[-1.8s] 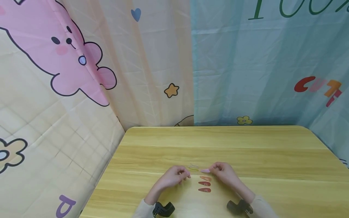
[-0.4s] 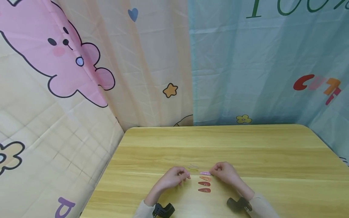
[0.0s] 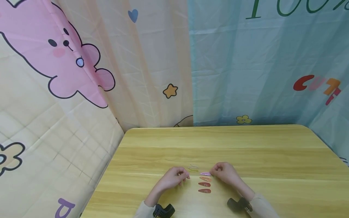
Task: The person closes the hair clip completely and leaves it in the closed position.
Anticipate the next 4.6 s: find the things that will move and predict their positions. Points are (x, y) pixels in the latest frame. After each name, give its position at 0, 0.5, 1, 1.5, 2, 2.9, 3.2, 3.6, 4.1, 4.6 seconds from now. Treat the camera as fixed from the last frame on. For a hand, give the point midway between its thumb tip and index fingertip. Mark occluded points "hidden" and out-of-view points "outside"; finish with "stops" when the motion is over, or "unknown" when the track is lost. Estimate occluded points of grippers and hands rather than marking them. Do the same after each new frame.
yellow hair clip: (194, 171) (194, 171) (194, 171) (194, 171) (194, 171) (193, 171) (194, 171) (196, 173) (198, 175) (198, 176)
right hand: (211, 174) (211, 173) (209, 171) (208, 171) (208, 171) (207, 172) (206, 172) (204, 173) (201, 176) (200, 178)

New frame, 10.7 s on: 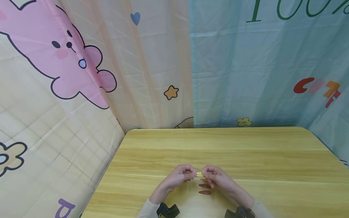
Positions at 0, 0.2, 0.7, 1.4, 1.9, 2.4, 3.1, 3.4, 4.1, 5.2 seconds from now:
yellow hair clip: (200, 174) (199, 174) (200, 174) (200, 173) (200, 173) (201, 170) (206, 169) stops
left hand: (195, 177) (195, 177) (195, 176) (195, 176) (195, 176) (193, 173) (186, 170) (186, 170) (187, 171) (189, 171)
right hand: (202, 176) (202, 176) (201, 176) (202, 175) (202, 175) (205, 173) (211, 171) stops

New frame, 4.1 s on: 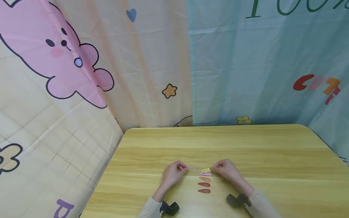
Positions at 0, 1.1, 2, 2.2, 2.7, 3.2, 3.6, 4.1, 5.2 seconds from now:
white hair clip: (193, 167) (193, 167) (193, 168) (193, 168) (194, 168) (198, 171) stops
left hand: (186, 170) (188, 170) (188, 171) (188, 171) (188, 172) (192, 174) (194, 175) (194, 175) (198, 175)
right hand: (211, 171) (212, 169) (209, 167) (208, 168) (207, 167) (203, 169) (200, 171) stops

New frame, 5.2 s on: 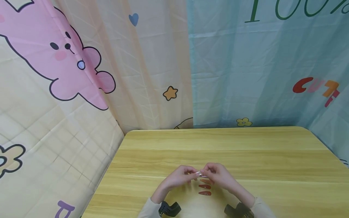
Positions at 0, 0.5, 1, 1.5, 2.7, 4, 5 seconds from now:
right hand: (201, 175) (201, 174) (201, 174) (201, 174) (200, 174) (205, 170) unknown

